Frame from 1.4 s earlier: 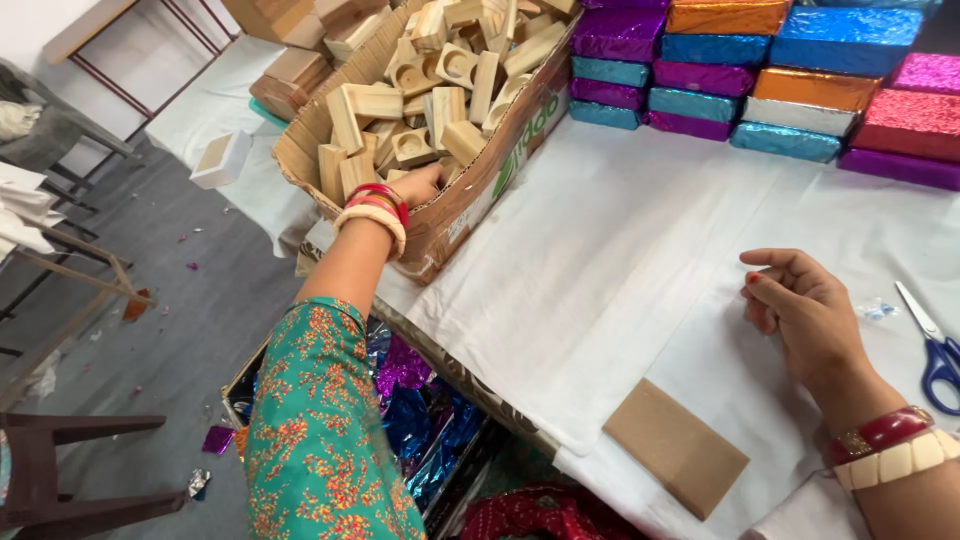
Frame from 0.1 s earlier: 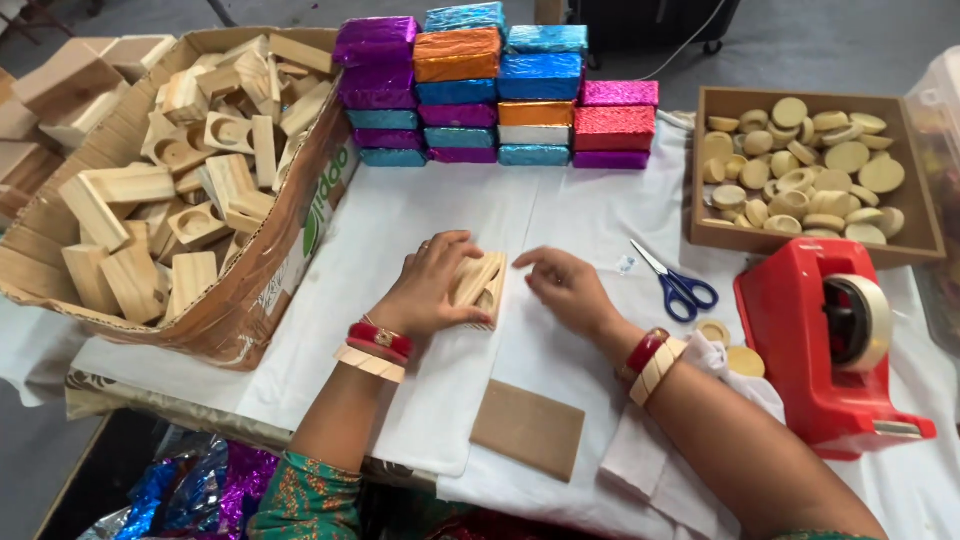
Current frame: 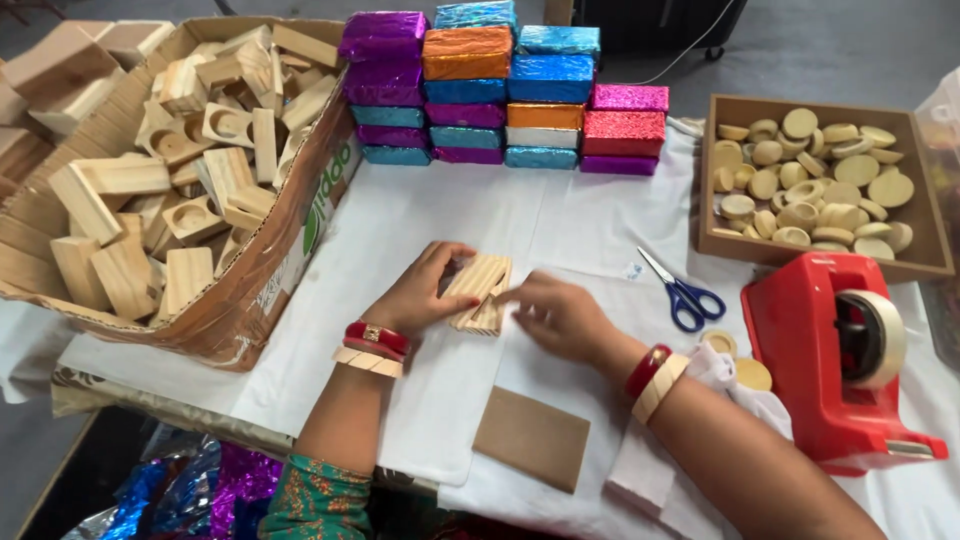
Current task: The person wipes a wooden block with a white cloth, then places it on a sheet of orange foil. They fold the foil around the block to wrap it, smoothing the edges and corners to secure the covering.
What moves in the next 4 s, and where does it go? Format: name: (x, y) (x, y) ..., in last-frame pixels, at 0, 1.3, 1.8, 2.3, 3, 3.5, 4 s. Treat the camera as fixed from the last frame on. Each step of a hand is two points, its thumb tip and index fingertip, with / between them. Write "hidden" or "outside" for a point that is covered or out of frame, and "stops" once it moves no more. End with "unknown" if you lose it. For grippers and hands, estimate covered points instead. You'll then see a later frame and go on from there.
wooden swivel-lid box with two round recesses: (480, 291) (494, 287) (513, 300) (503, 303) (488, 308) (480, 293) (473, 278)
white wiping cloth: (675, 450) (675, 450) (634, 421) (524, 395) (533, 399) (535, 380) (539, 365)
left hand: (480, 307)/(471, 251) (486, 333)/(480, 255) (514, 328)/(494, 262) (477, 288)/(482, 265) (479, 310)/(487, 263) (482, 333)/(485, 257) (486, 304)/(456, 246)
right hand: (517, 317)/(498, 302) (592, 328)/(579, 311) (608, 381)/(613, 374) (477, 313)/(487, 295) (508, 297)/(505, 290) (521, 275)/(513, 273) (513, 286)/(508, 273)

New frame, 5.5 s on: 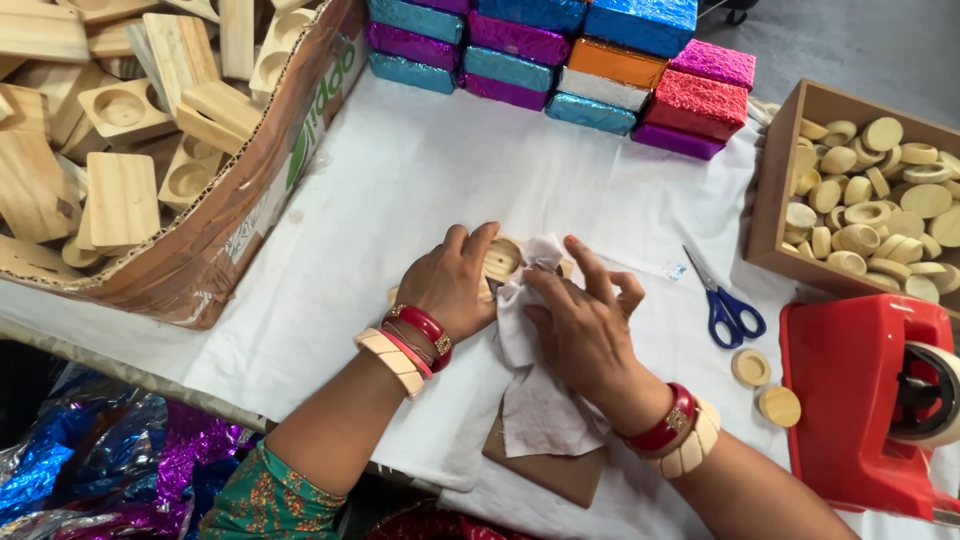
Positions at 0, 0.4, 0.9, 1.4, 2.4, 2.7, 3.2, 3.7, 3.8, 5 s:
wooden swivel-lid box with two round recesses: (502, 262) (503, 266) (509, 218) (481, 390) (518, 264) (542, 218) (457, 208) (399, 212) (416, 212) (444, 207)
white wiping cloth: (540, 368) (544, 372) (597, 303) (509, 356) (664, 262) (505, 378) (446, 338) (511, 319) (501, 303) (501, 267)
left hand: (497, 293)/(490, 225) (509, 296)/(509, 235) (511, 257)/(502, 235) (486, 272)/(540, 252) (463, 240)/(527, 237) (456, 246)/(535, 248) (425, 236)/(459, 231) (358, 202)/(399, 183) (378, 207)/(407, 184) (396, 209)/(495, 209)
right hand: (531, 304)/(532, 275) (537, 303)/(533, 285) (646, 265)/(661, 243) (519, 288)/(520, 218) (745, 193)/(725, 194) (477, 296)/(472, 260) (451, 359)/(442, 289) (527, 290)/(517, 266) (528, 282)/(517, 244) (497, 311)/(466, 268)

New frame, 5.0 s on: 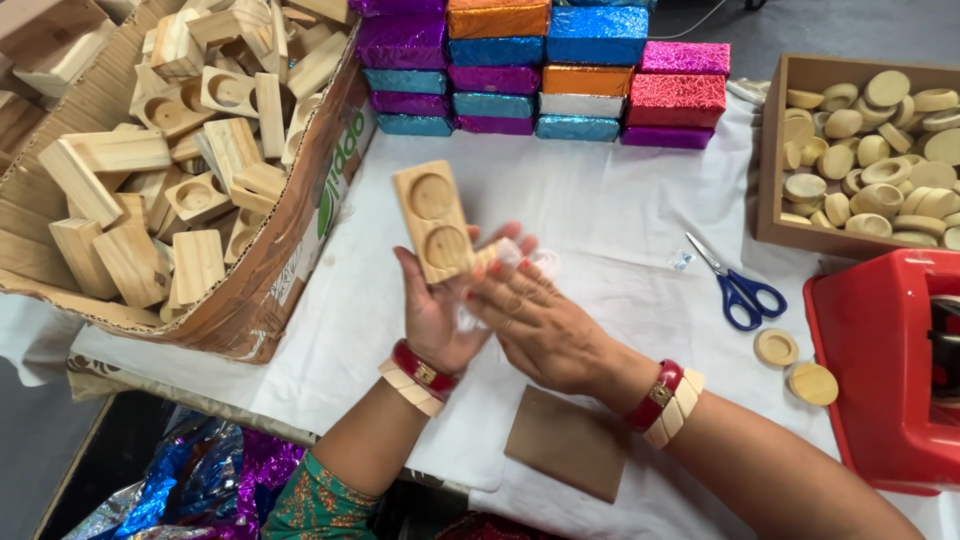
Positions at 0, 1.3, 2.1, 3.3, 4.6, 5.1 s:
wooden swivel-lid box with two round recesses: (442, 240) (484, 267) (486, 263) (530, 304) (506, 300) (493, 303)
white wiping cloth: (502, 285) (506, 290) (523, 296) (551, 361) (558, 317) (547, 347)
left hand: (401, 248)/(488, 235) (421, 254)/(499, 248) (441, 248)/(519, 233) (509, 290)/(542, 305) (477, 261)/(518, 255) (462, 247)/(511, 241)
right hand: (506, 326)/(469, 290) (523, 295)/(514, 284) (505, 325)/(489, 315) (543, 301)/(519, 286) (560, 271)/(562, 254) (531, 312)/(516, 302)

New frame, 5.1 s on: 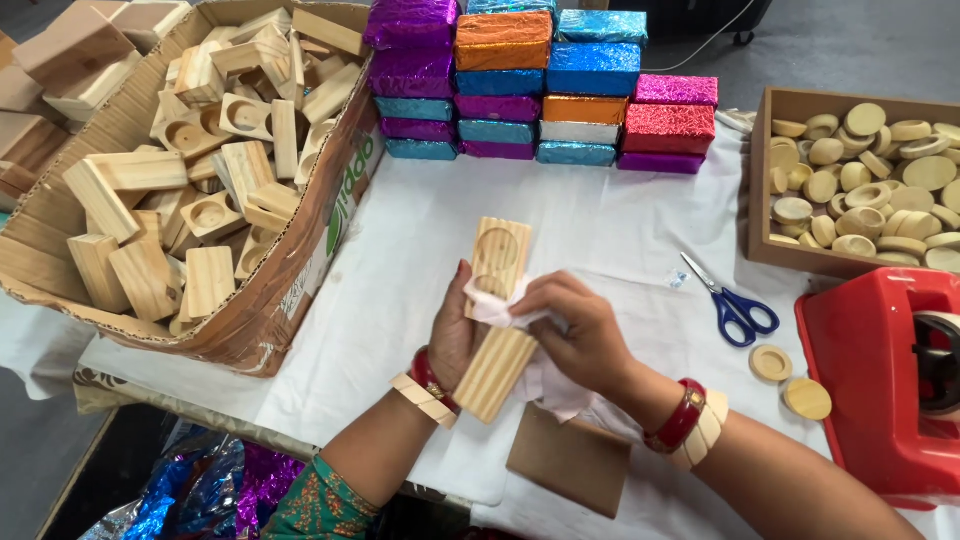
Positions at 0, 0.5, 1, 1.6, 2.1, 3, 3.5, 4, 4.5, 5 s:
wooden swivel-lid box with two round recesses: (495, 318) (516, 331) (513, 325) (505, 337) (495, 308) (508, 321) (504, 310) (552, 311) (554, 312) (544, 306)
white wiping cloth: (547, 360) (545, 263) (542, 273) (518, 300) (529, 346) (520, 306) (554, 340) (595, 309) (618, 367) (621, 306)
left hand: (466, 263)/(512, 258) (493, 281)/(530, 281) (495, 295)/(514, 260) (480, 280)/(518, 257) (470, 287)/(478, 249) (477, 279)/(515, 259) (485, 289)/(504, 260) (528, 331)/(519, 278) (533, 325)/(550, 310) (532, 331)/(543, 275)
right hand: (532, 326)/(518, 316) (538, 297)/(531, 276) (553, 303)/(530, 274) (518, 318)/(518, 304) (523, 339)/(502, 320) (521, 327)/(509, 312) (564, 307)/(549, 303) (595, 259)/(590, 259) (587, 282)/(574, 266) (629, 239)/(620, 240)

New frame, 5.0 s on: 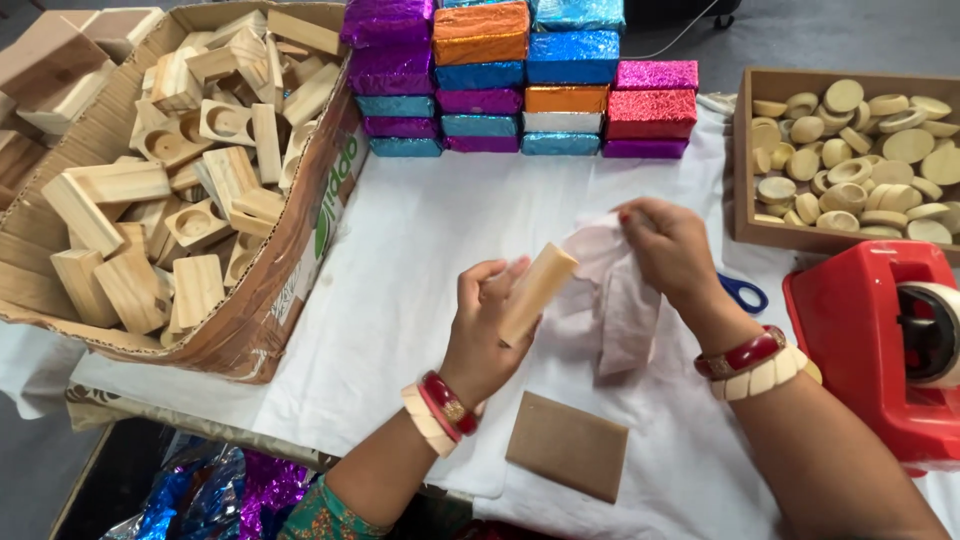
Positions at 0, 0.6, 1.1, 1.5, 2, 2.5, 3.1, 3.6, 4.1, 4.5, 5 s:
wooden swivel-lid box with two round recesses: (534, 295) (505, 330) (499, 313) (498, 314) (483, 303) (498, 320) (503, 322) (496, 313) (502, 314) (487, 306) (483, 314)
white wiping cloth: (612, 293) (543, 301) (537, 301) (517, 297) (532, 310) (534, 310) (592, 261) (563, 293) (542, 261) (565, 293) (660, 424)
left hand: (524, 322)/(531, 264) (489, 285)/(521, 253) (471, 275)/(492, 235) (472, 271)/(507, 241) (435, 257)/(480, 241) (470, 264)/(519, 263) (484, 265)/(531, 271) (465, 262)/(502, 253) (476, 268)/(512, 259) (450, 252)/(488, 242) (483, 267)/(488, 255)
right hand: (618, 224)/(609, 226) (534, 306)/(529, 279) (537, 305)/(534, 284) (520, 311)/(509, 310) (545, 290)/(534, 282) (544, 303)/(543, 292) (644, 220)/(626, 205) (577, 270)/(566, 256) (546, 288)/(518, 265) (598, 271)/(578, 259) (655, 372)/(639, 344)

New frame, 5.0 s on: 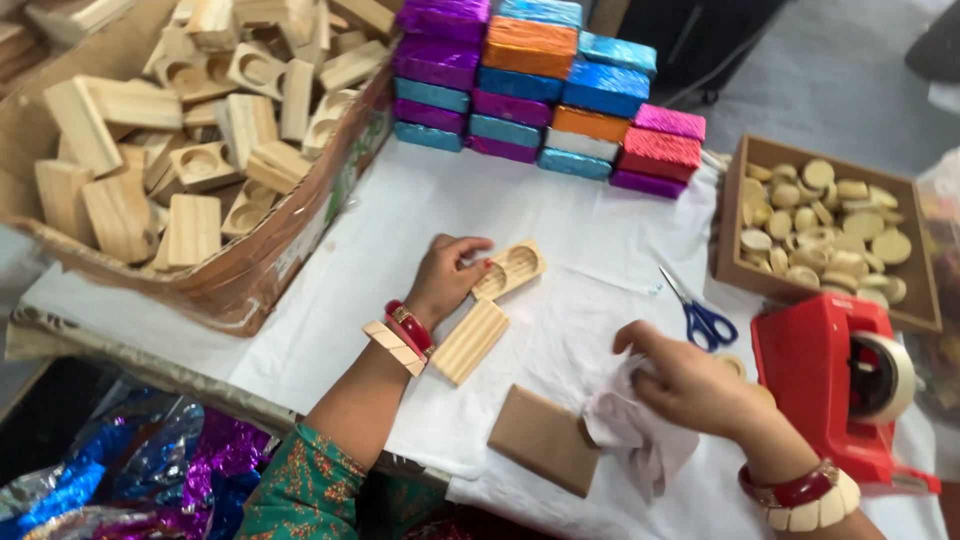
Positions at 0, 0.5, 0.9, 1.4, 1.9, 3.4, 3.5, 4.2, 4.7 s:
wooden swivel-lid box with two round recesses: (487, 305) (532, 285) stops
white wiping cloth: (638, 428) (603, 410) (591, 456) (587, 411) (600, 383) (593, 402) (598, 403) (649, 356) (655, 353)
round hollow wooden lid: (729, 364) (729, 364) (722, 359) (750, 247) hidden hidden hidden hidden hidden
small round wooden lid: hidden hidden hidden hidden hidden (706, 296) (711, 281) (641, 284) (633, 309)
left hand: (488, 263)/(492, 253) (574, 299)/(588, 283) (710, 379)/(753, 349) (766, 261)/(773, 229) (778, 243)/(785, 211) (705, 318)/(732, 295) (704, 292)/(735, 275) (629, 286)/(647, 263) (625, 294)/(641, 297)
right hand: (640, 379)/(626, 352) (577, 397)/(560, 375) (560, 396)/(555, 395) (564, 392)/(543, 373) (527, 376)/(504, 354) (575, 387)/(570, 388) (576, 386)/(568, 379) (689, 319)/(714, 295) (657, 319)/(663, 313)

